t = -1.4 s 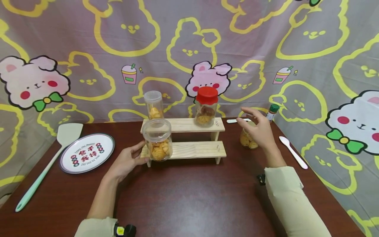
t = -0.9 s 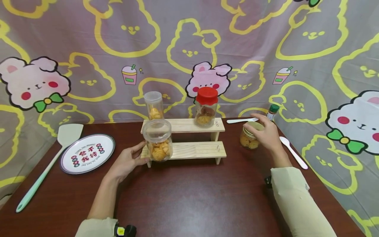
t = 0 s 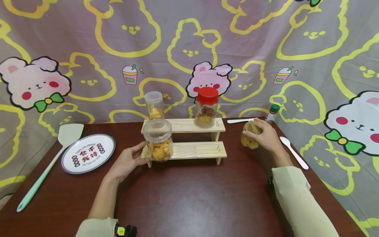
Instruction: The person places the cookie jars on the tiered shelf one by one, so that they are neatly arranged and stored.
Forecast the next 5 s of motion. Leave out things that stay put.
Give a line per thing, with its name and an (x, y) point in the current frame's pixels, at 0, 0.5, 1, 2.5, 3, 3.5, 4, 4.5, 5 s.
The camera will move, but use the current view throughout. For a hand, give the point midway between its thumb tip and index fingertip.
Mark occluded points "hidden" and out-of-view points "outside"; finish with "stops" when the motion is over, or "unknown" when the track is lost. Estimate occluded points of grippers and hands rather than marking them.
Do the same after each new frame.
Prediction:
cookie jar with gold lid: (252, 136) (251, 136) (251, 136) (238, 138) (234, 138) (226, 140) (218, 141) (212, 142) (209, 144)
right hand: (248, 128) (248, 128) (248, 128) (233, 131) (228, 133) (221, 134) (213, 135) (207, 137) (203, 138)

